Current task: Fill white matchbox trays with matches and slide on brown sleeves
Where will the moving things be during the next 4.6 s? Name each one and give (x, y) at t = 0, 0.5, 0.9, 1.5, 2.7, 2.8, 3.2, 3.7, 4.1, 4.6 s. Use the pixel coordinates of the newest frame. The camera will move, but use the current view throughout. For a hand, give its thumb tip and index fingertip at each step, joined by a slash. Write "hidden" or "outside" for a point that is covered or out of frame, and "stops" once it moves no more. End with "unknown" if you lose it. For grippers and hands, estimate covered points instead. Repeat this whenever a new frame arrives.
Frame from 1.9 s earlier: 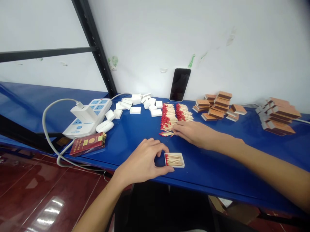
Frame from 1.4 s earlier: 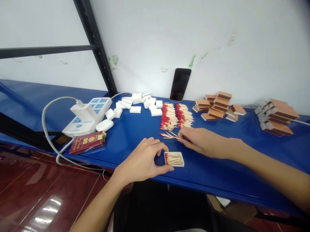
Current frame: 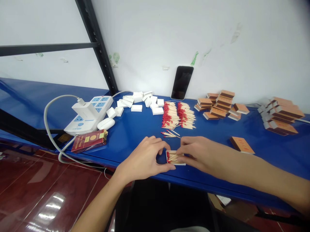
small bunch of red-tipped matches: (170, 134) (169, 133) (168, 130) (172, 155) hidden hidden hidden hidden hidden hidden
small bunch of red-tipped matches: hidden hidden hidden (171, 134) (169, 134) (169, 135) (172, 142) (179, 147) (173, 155) (175, 155)
right hand: (177, 157)/(181, 165) (172, 136)/(174, 140) (174, 138)/(175, 139) (178, 157)/(184, 162) (172, 137)/(171, 135) (171, 136)/(170, 136) (177, 141)/(176, 143) (187, 148)/(190, 151) (182, 157)/(181, 159) (178, 153)/(174, 155)

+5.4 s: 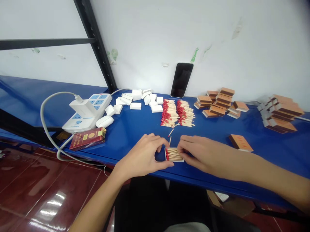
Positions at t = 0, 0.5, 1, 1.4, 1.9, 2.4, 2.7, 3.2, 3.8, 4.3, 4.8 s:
red-tipped match: (170, 140) (170, 140) (174, 140) (174, 140) (176, 137) (174, 141) (173, 143) (170, 148) hidden hidden hidden
left hand: (175, 166)/(169, 152) (174, 165)/(171, 147) (173, 164)/(177, 157) (171, 162)/(174, 158) (171, 162)/(170, 156) (168, 165)/(169, 152) (169, 162)/(168, 151) (169, 159)/(169, 150) (164, 126)/(165, 127) (163, 127)/(162, 131) (167, 141)/(163, 146)
right hand: (182, 154)/(186, 160) (178, 138)/(171, 139) (180, 140)/(174, 140) (178, 142)/(173, 141) (180, 139)/(172, 136) (178, 145)/(172, 142) (179, 142)/(180, 145) (177, 149)/(177, 152) (178, 128)/(180, 132) (178, 144)/(181, 146) (181, 131)/(182, 134)

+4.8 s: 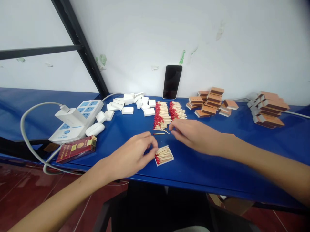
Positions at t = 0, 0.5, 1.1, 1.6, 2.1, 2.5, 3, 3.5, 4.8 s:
small bunch of red-tipped matches: hidden hidden (159, 131) (161, 137) (163, 139) (167, 141) (157, 141) (170, 149) hidden
small bunch of red-tipped matches: hidden hidden hidden hidden (180, 131) (181, 134) (165, 151) hidden hidden
left hand: (158, 147)/(155, 152) (158, 135)/(156, 132) (159, 138)/(158, 133) (159, 146)/(159, 136) (161, 142)/(162, 140) (163, 140)/(161, 142) (156, 144)/(150, 146) (164, 150)/(160, 155) (160, 161)/(165, 149)
right hand: (172, 134)/(174, 137) (168, 134)/(169, 135) (165, 131)/(165, 134) (177, 130)/(174, 133) (185, 131)/(185, 134) (185, 134)/(187, 137) (172, 153)/(175, 155) (187, 140)/(189, 143) (168, 150)/(166, 153)

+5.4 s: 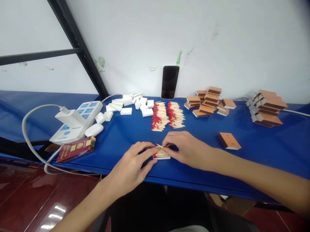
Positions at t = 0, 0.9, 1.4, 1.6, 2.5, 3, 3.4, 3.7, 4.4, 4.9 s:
white matchbox tray: (161, 153) (163, 154) (162, 155) (161, 156) (168, 155) hidden hidden hidden hidden hidden
brown matchbox sleeve: (230, 140) (230, 140) (230, 140) (221, 143) (185, 153) (180, 171) (280, 115) (273, 112) (273, 114) (273, 114)
white matchbox tray: (147, 112) (147, 112) (147, 112) (147, 112) (147, 112) (147, 112) (147, 112) (147, 112) (142, 115) (176, 160)
brown matchbox sleeve: (229, 104) (229, 104) (229, 104) (229, 104) (229, 104) (229, 104) (229, 104) (229, 104) (229, 110) (230, 131)
left hand: (155, 159)/(162, 150) (153, 161)/(167, 157) (162, 161)/(168, 157) (157, 164)/(164, 150) (164, 164)/(169, 149) (175, 194)/(179, 152) (132, 125)/(132, 114) (138, 115)/(140, 109) (141, 121)/(144, 120) (171, 169)/(175, 167)
right hand: (165, 149)/(164, 152) (167, 151)/(164, 154) (170, 164)/(163, 151) unknown

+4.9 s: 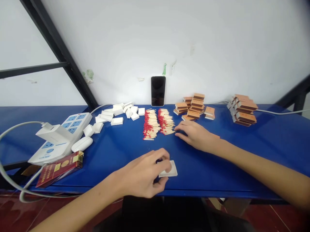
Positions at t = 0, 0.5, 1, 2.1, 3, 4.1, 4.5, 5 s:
white matchbox tray: (168, 169) (167, 141) (171, 158) (171, 158) (170, 160) stops
small bunch of red-tipped matches: hidden (171, 136) (171, 137) (175, 151) (170, 164) hidden hidden hidden
small bunch of red-tipped matches: hidden hidden hidden (166, 130) (165, 133) (168, 165) hidden hidden
left hand: (164, 179)/(168, 176) (166, 145)/(168, 136) (163, 143)/(164, 139) (170, 150)/(166, 153) (168, 160)/(170, 158) (162, 171)/(165, 172) (163, 170)/(169, 164) (162, 169)/(171, 160)
right hand: (177, 134)/(175, 133) (177, 135)/(176, 139) (179, 137)/(181, 140) (174, 133)/(172, 134) (169, 132)/(169, 134) (173, 162)/(174, 166) (172, 134)/(170, 136) (170, 129)/(171, 131)

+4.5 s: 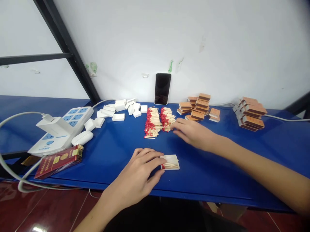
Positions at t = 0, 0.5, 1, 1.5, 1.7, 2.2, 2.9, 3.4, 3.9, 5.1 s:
white matchbox tray: (170, 162) (170, 162) (167, 161) (169, 162) (169, 162) (168, 162) (167, 161) (166, 162) (166, 163) (165, 159)
small bunch of red-tipped matches: hidden hidden (170, 143) (170, 141) (171, 141) (168, 135) (172, 145) (164, 160) (164, 161) hidden
left hand: (163, 171)/(171, 166) (162, 170)/(173, 161) (160, 169)/(171, 161) (161, 170)/(168, 164) (161, 170)/(168, 166) (161, 171)/(168, 165) (160, 171)/(162, 158) (160, 169)/(166, 160) (162, 170)/(167, 164) (159, 168)/(163, 150)
right hand: (175, 134)/(173, 136) (173, 129)/(173, 131) (176, 146)/(177, 148) (174, 146)/(172, 147) (174, 140)/(176, 143) (171, 135)/(172, 137) (177, 147)/(181, 150) (171, 161)/(173, 167) (167, 163)/(170, 167) (173, 152)/(175, 157)

